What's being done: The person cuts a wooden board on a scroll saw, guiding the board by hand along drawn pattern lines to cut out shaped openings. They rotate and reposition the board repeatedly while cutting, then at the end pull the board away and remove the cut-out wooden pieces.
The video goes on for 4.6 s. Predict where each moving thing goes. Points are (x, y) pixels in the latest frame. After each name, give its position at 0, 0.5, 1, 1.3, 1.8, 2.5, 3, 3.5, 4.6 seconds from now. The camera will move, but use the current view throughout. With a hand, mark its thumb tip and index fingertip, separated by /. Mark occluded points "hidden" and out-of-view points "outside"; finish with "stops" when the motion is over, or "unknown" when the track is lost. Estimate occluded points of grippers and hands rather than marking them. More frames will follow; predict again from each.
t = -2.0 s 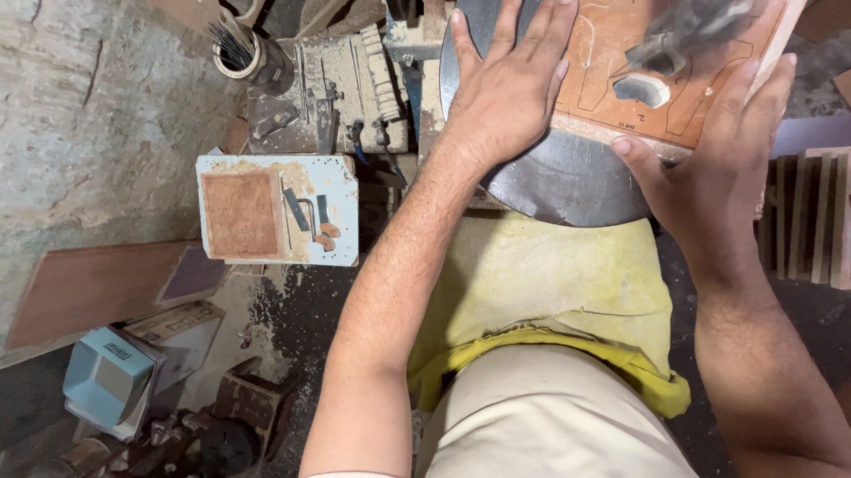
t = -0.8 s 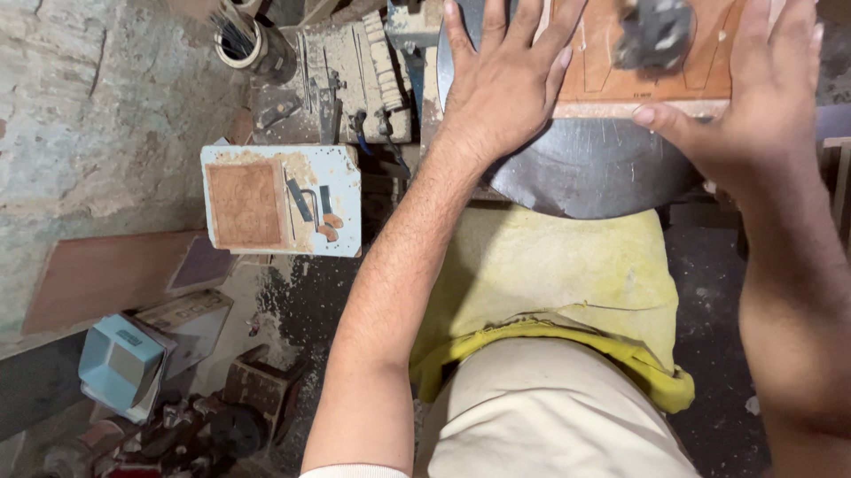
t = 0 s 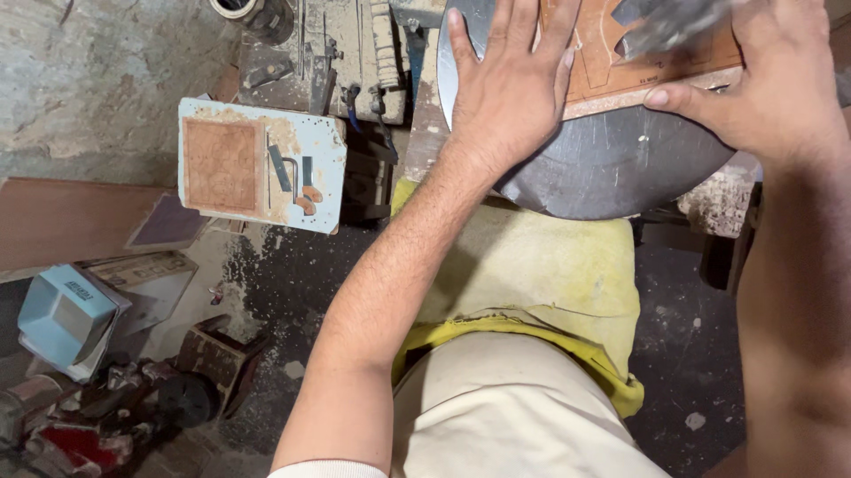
patterned wooden board: (652, 20) (649, 16) (653, 18) (652, 20) (630, 20) (530, 23) (523, 19) (519, 18) (524, 24)
left hand: (567, 56)/outside (565, 49)/outside (573, 43)/outside (572, 40)/outside (568, 48)/outside (552, 135)/(529, 62) (550, 159)/(576, 52) (558, 148)/(573, 43) outside
right hand: (670, 109)/(725, 17) (669, 103)/(721, 16) (662, 97)/(710, 29) (655, 100)/(712, 27) (587, 129)/(685, 74) (599, 130)/(631, 45) (613, 126)/(633, 52) (615, 112)/(639, 66) (620, 91)/(623, 42)

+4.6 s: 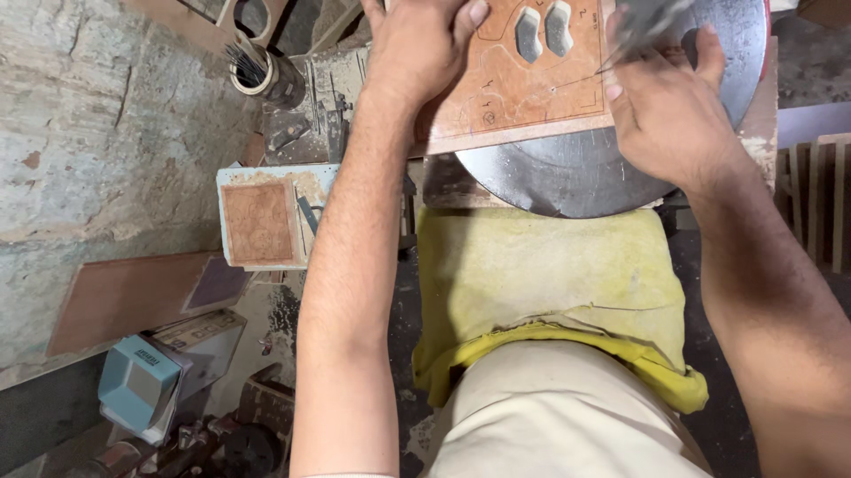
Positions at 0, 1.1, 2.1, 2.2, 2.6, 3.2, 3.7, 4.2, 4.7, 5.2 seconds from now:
patterned wooden board: (512, 46) (542, 159) (542, 144) (542, 142) (544, 130) (544, 123) stops
left hand: (476, 10)/outside (466, 206)/(439, 172) (463, 189)/(453, 159) (463, 186)/(453, 158) (463, 178)/(450, 148) (463, 169)/(452, 142) stops
right hand: (617, 89)/(611, 42) (645, 66)/(636, 60) (645, 54)/(636, 36) (650, 54)/(638, 29) (662, 42)/(648, 42) (646, 33)/outside (632, 30)/(637, 21) (588, 42)/(620, 0) (611, 46)/(631, 36) (595, 39)/(617, 18)

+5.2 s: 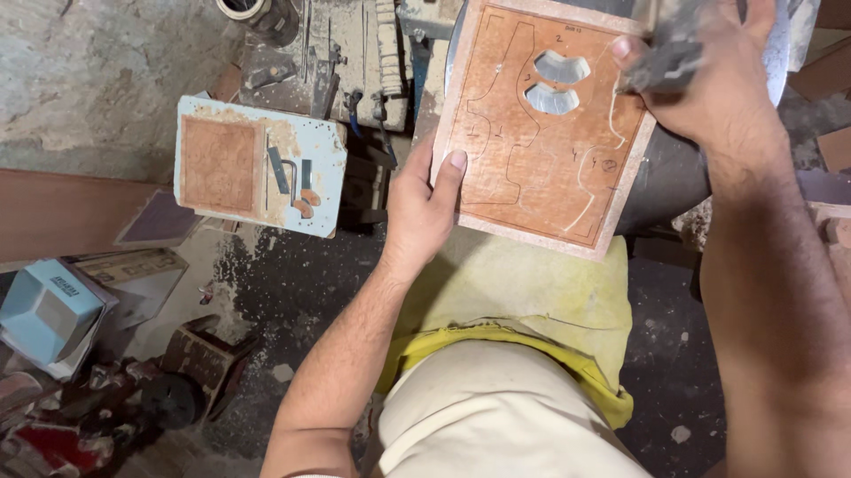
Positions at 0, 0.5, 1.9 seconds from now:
patterned wooden board: (548, 123) (546, 120) (563, 110)
left hand: (458, 156)/(449, 123) (464, 155)/(455, 127) (559, 204)/(528, 147)
right hand: (615, 54)/(641, 38) (697, 64)/(716, 9) (571, 224)/(586, 197)

